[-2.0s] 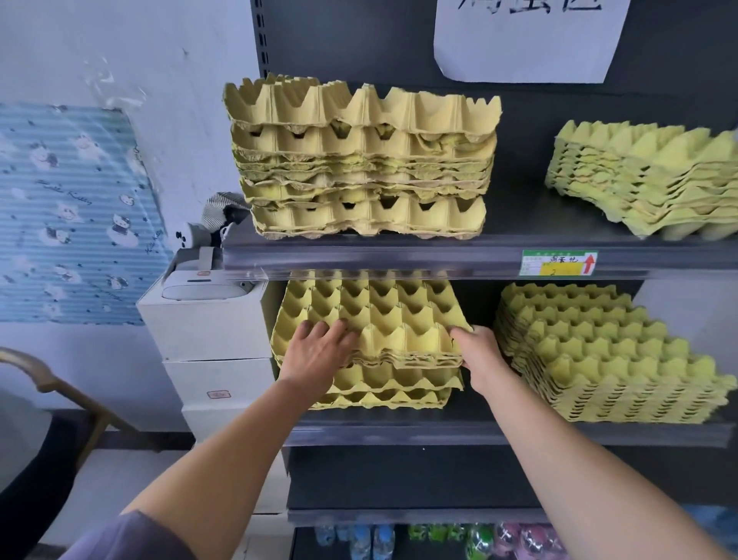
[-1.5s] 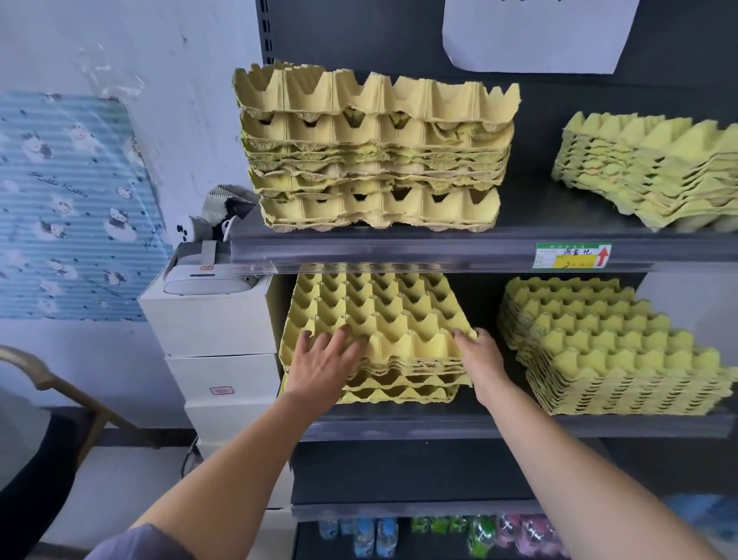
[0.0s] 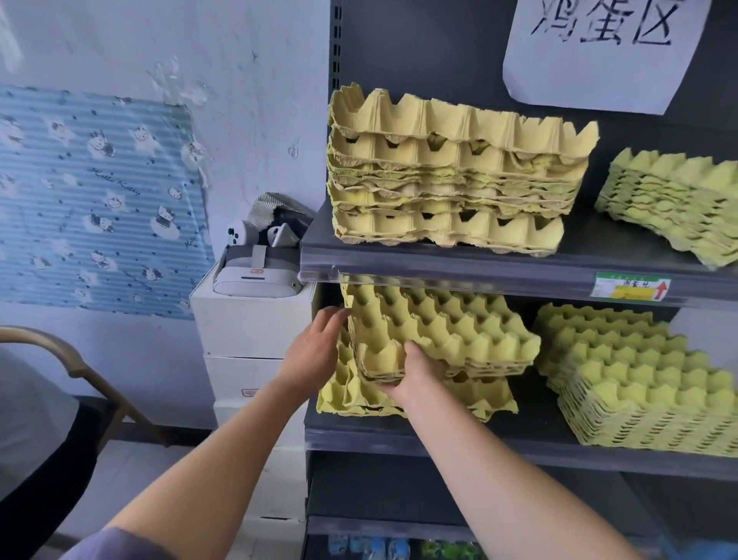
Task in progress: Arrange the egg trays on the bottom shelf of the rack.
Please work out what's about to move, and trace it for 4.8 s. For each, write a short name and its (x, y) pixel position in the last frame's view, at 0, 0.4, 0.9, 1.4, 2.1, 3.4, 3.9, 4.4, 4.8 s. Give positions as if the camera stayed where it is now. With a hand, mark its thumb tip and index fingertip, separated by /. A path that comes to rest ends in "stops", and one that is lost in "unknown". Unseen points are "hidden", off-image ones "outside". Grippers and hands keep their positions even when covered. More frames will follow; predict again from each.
stack of yellow egg trays: (436, 333) (435, 342) (429, 348) (434, 358) (427, 359) (400, 359) (401, 358) (405, 358) (412, 340)
left hand: (330, 338)/(346, 303) (357, 370)/(392, 318) (418, 378)/(424, 336) (433, 388)/(437, 348) (369, 363)/(346, 374) (341, 372)/(325, 374) (385, 377)/(385, 360) (384, 407)/(438, 367) (384, 387)/(424, 338)
right hand: (399, 343)/(409, 354) (453, 363)/(456, 368) (491, 353)/(490, 347) (491, 360)/(491, 349) (489, 364)/(490, 371) (461, 357)/(479, 361) (468, 363)/(486, 369) (466, 393)/(472, 385) (480, 364)/(478, 359)

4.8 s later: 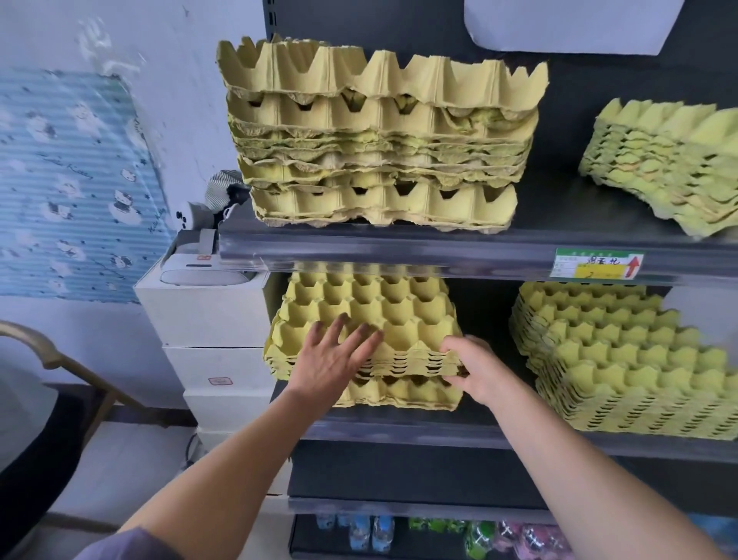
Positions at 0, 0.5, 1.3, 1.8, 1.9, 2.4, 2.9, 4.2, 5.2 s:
stack of yellow egg trays: (367, 327) (372, 326) (402, 327) (419, 344) (420, 345) (436, 345) (431, 340) (376, 337) (376, 337)
left hand: (338, 376)/(377, 325) (340, 382)/(371, 342) (367, 357)/(404, 328) (388, 370)/(379, 340) (386, 367)/(379, 337) (386, 363)/(368, 328) (381, 388)/(371, 392) (328, 344)/(317, 321) (336, 378)/(342, 333)
right hand: (438, 351)/(439, 344) (439, 347)/(448, 347) (456, 372)/(463, 363) (380, 392)/(401, 406) (408, 389)/(421, 402) (502, 317)/(525, 351) (494, 331)/(500, 341) (434, 336)/(464, 358) (431, 355)/(461, 363)

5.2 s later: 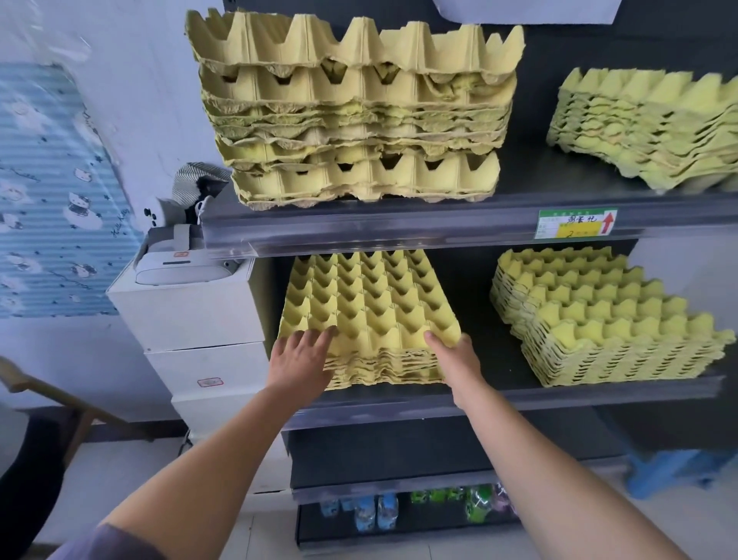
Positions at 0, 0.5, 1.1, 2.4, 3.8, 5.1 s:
stack of yellow egg trays: (369, 318) (370, 320) (370, 321) (378, 321) (386, 323) (395, 315)
left hand: (334, 362)/(335, 317) (301, 335)/(276, 317) (300, 346)/(301, 355) (303, 342)/(299, 349) (309, 332)/(320, 342) (347, 369)/(380, 334)
right hand: (425, 329)/(453, 335) (422, 314)/(457, 354) (408, 322)/(444, 347) (414, 329)/(441, 349) (348, 317)/(381, 364) (460, 310)/(456, 318)

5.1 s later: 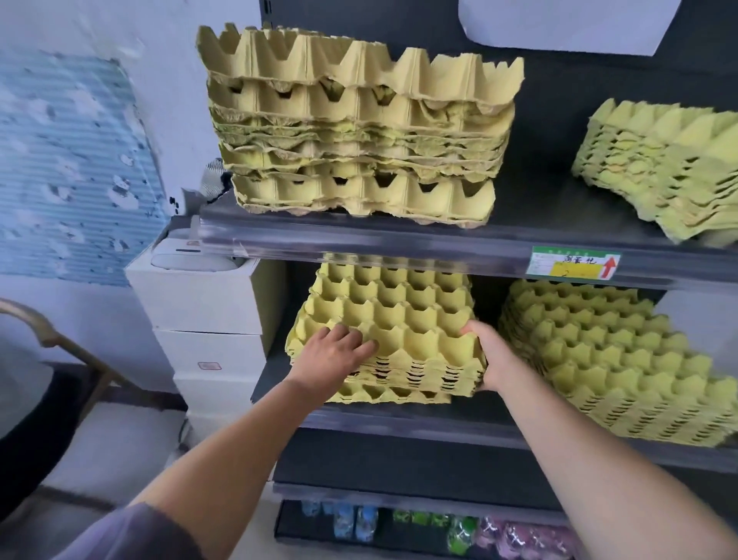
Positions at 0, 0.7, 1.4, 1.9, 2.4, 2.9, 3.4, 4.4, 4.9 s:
stack of yellow egg trays: (390, 329) (374, 341) (369, 337) (359, 340) (363, 340) stops
left hand: (329, 376)/(365, 346) (348, 372)/(366, 349) (336, 374)/(368, 351) (331, 371)/(355, 354) (331, 371)/(359, 357) (367, 350)/(376, 328) (410, 305)/(422, 284) (367, 150)/(391, 32) (391, 151)/(393, 28)
right hand: (451, 334)/(449, 341) (428, 343)/(436, 338) (407, 377)/(403, 382) (412, 386)/(387, 380) (418, 386)/(392, 375) (401, 359)/(398, 341) (458, 320)/(451, 298) (417, 172)/(405, 47) (429, 177)/(421, 38)

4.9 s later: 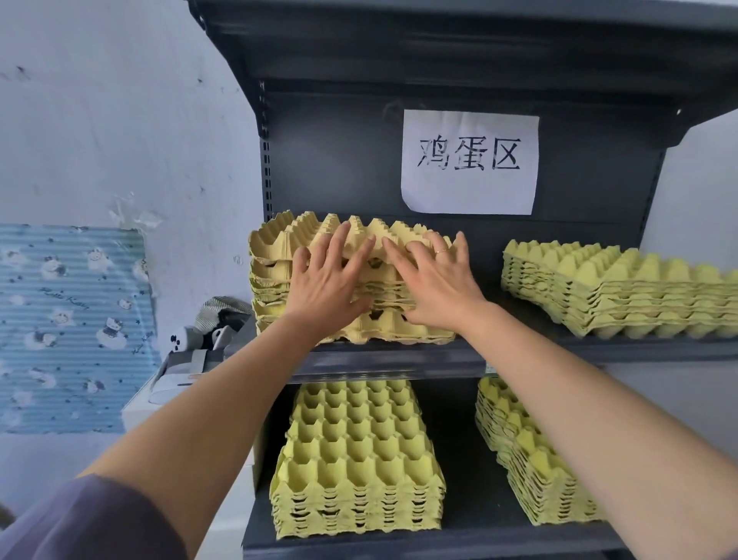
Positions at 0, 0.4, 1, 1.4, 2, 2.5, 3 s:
left hand: (374, 296)/(370, 228) (373, 316)/(375, 244) (349, 304)/(370, 250) (285, 337)/(304, 274) (287, 354)/(311, 308) (329, 339)/(340, 260) (332, 323)/(344, 259)
right hand: (402, 310)/(387, 231) (399, 313)/(388, 238) (395, 311)/(389, 237) (359, 311)/(339, 236) (364, 287)/(344, 226) (364, 302)/(347, 234) (357, 309)/(350, 240)

